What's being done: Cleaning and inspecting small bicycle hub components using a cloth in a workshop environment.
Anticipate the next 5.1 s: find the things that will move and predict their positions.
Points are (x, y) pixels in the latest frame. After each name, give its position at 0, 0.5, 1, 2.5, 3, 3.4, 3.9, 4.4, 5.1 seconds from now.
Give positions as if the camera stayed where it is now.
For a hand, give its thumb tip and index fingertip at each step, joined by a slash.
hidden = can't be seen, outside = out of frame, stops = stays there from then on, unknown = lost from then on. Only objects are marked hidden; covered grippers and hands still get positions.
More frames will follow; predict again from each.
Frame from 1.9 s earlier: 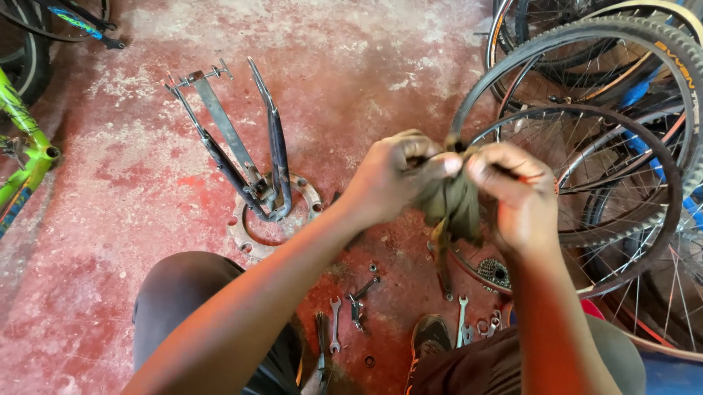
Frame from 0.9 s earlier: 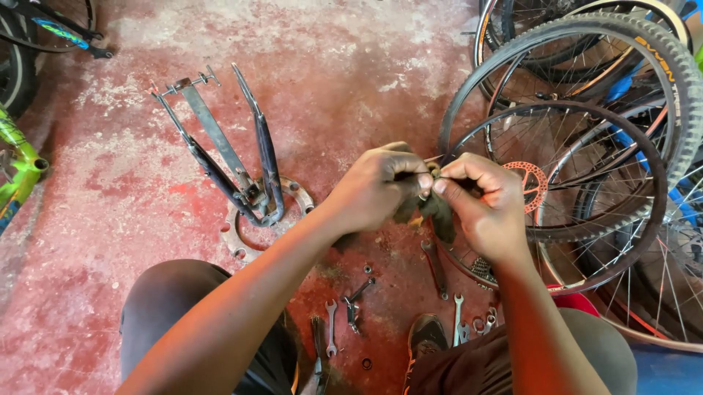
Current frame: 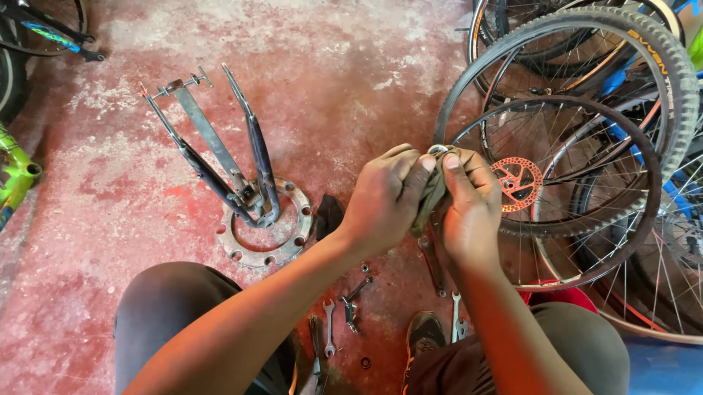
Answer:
olive green cleaning rag: (432, 191) (426, 200) (423, 195) (423, 193) (422, 192) (431, 201) (445, 177) (427, 186) (427, 190)
silver metal hub ring: (438, 151) (436, 154) (430, 162) (439, 156) (427, 159) (430, 171) (429, 149) (436, 149) (437, 152)
left hand: (433, 158)/(422, 185) (429, 158)/(426, 165) (421, 168)/(416, 172) (409, 149)/(418, 162) (417, 165)/(417, 170) (424, 181)/(417, 179) (416, 149)/(420, 163) (423, 153)/(422, 158) (426, 159)/(427, 167)
right hand: (452, 153)/(446, 167) (450, 157)/(444, 173) (432, 169)/(434, 177) (446, 158)/(443, 168) (433, 162)/(433, 174) (435, 166)/(439, 174) (472, 145)/(471, 151) (452, 151)/(452, 149) (440, 163)/(445, 166)

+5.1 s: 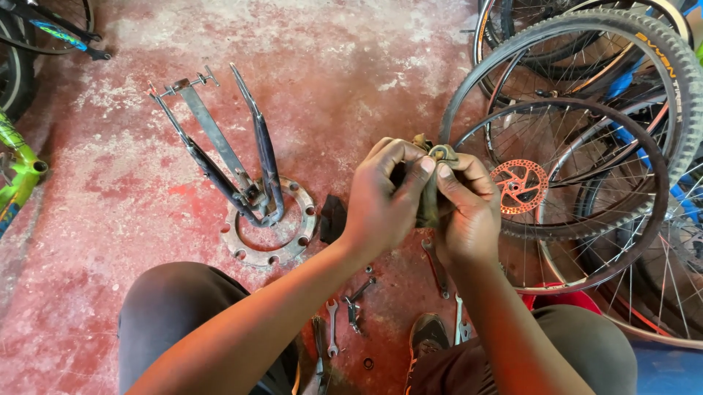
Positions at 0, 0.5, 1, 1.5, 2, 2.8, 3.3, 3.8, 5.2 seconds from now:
olive green cleaning rag: (428, 192) (436, 191) (428, 200) (432, 194) (432, 189) (423, 213) (436, 194) (433, 189) (421, 196)
silver metal hub ring: (438, 154) (438, 157) (435, 173) (446, 159) (443, 153) (420, 189) (442, 152) (439, 153) hidden
left hand: (428, 161)/(429, 169) (431, 165)/(430, 167) (422, 182)/(423, 178) (422, 170)/(437, 163) (433, 168)/(433, 158) (417, 192)/(415, 185) (440, 171)/(432, 163) (430, 158)/(422, 183) (413, 180)/(407, 175)
right hand: (442, 165)/(446, 167) (446, 163)/(449, 168) (432, 178)/(442, 180) (451, 156)/(454, 157) (455, 154)/(457, 154) (429, 193)/(436, 196) (455, 155)/(459, 158) (454, 156)/(456, 157) (430, 181)/(433, 181)

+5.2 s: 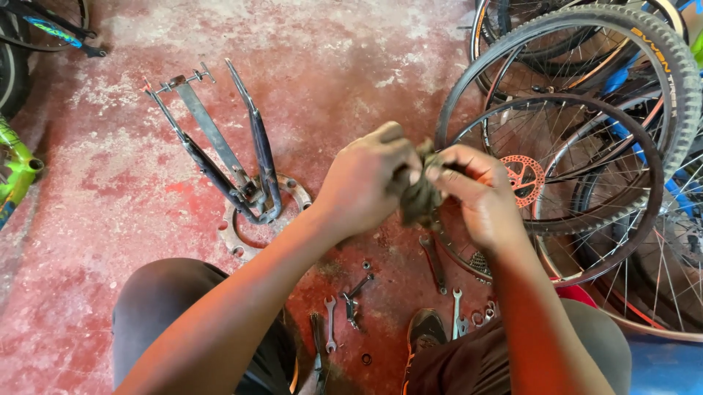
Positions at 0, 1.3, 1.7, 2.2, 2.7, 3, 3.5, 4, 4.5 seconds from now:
olive green cleaning rag: (420, 191) (432, 178) (441, 162) (426, 177) (426, 178) (424, 189) (450, 162) (419, 186) (409, 185)
silver metal hub ring: hidden (449, 149) (436, 148) (436, 151) (433, 146) (432, 147) (430, 148) (434, 156) (447, 161)
left hand: (411, 174)/(405, 170) (401, 147)/(426, 149) (426, 170)/(413, 169) (421, 133)/(398, 190) (422, 153)/(425, 155) (423, 171)/(418, 173) (418, 162)/(415, 158) (421, 162)/(425, 164) (421, 164)/(422, 164)
right hand: (429, 176)/(432, 176) (465, 148)/(457, 146) (453, 144)/(449, 146) (454, 146)/(449, 152) (452, 146)/(449, 151) (434, 163)/(438, 167) (491, 125)/(490, 136) (424, 171)/(429, 160) (427, 168)/(429, 151)

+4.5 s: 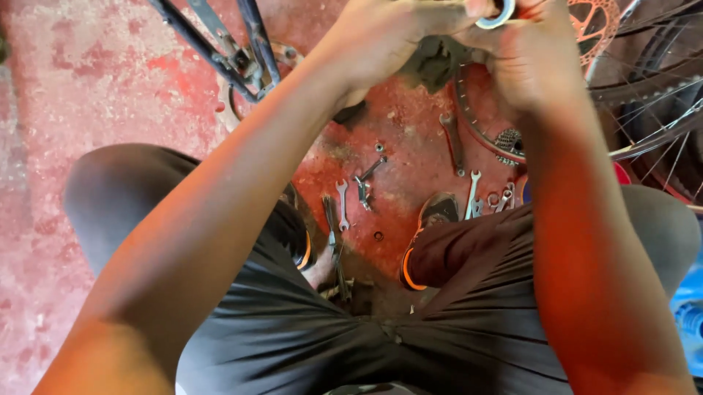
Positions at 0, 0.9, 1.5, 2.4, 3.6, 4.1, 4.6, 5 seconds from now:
olive green cleaning rag: (433, 59) (423, 41) (409, 59) (402, 45) outside outside stops
silver metal hub ring: (494, 10) (343, 118) hidden hidden hidden hidden hidden hidden
dark greasy metal hub ring: (378, 236) (378, 236) (378, 236) hidden (393, 82) outside outside outside
left hand: (456, 16)/(454, 20) (345, 123)/(338, 122) (337, 123)/(336, 121) (374, 227)/(367, 228) (392, 88)/(390, 101) outside outside outside
right hand: (460, 30)/outside (420, 16)/(431, 11) (407, 44)/(416, 39) (410, 27)/(414, 23) outside outside outside outside

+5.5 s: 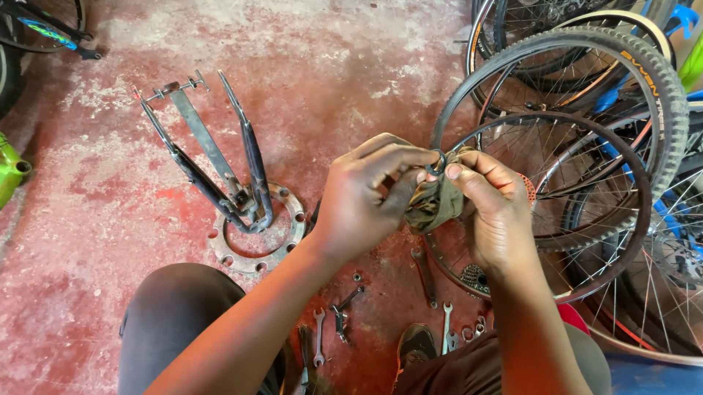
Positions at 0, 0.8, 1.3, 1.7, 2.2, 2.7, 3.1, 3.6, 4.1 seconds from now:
olive green cleaning rag: (437, 201) (433, 206) (427, 214) (425, 205) (414, 210) (423, 212) (430, 205) stops
dark greasy metal hub ring: (436, 163) (431, 174) (426, 170) (422, 167) (418, 163) (420, 176) (430, 165) (422, 164) (425, 160)
left hand: (418, 170)/(436, 163) (422, 179)/(426, 174) (415, 186)/(419, 185) (406, 187)/(410, 184) (402, 163)/(409, 155) (408, 179)/(415, 179) (427, 179)/(426, 163) (411, 175)/(417, 167) (420, 173)/(424, 156)
right hand: (451, 166)/(453, 168) (429, 185)/(439, 193) (424, 189)/(428, 201) (419, 189)/(419, 199) (420, 176)/(423, 190) (421, 182)/(427, 189) (439, 171)/(444, 174) (425, 170)/(432, 179) (436, 168)/(440, 177)

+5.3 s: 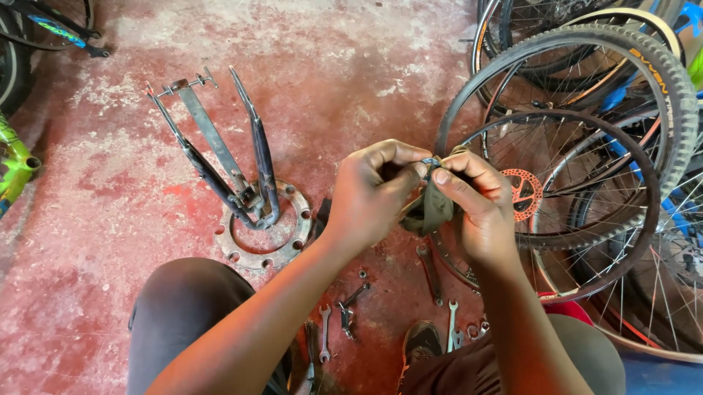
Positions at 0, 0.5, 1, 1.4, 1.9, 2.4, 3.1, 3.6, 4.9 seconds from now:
olive green cleaning rag: (432, 205) (438, 205) (437, 205) (430, 214) (432, 205) (436, 206) (440, 207) (455, 198) (460, 202)
dark greasy metal hub ring: (432, 162) (426, 179) (428, 170) (429, 167) (429, 164) (432, 167) (432, 172) (424, 165) (435, 164)
left hand: (423, 174)/(427, 162) (412, 182)/(415, 180) (419, 177)/(429, 172) (392, 191)/(410, 195) (422, 178)/(423, 166) (421, 175)/(431, 162) (417, 177)/(430, 171) (409, 167)/(415, 164) (420, 156)/(427, 172)
right hand: (437, 172)/(442, 182) (418, 188)/(430, 192) (425, 183)/(435, 190) (409, 202)/(422, 203) (434, 171)/(441, 183) (439, 172)/(441, 180) (432, 177)/(441, 184) (471, 157)/(466, 168) (438, 169)/(444, 167)

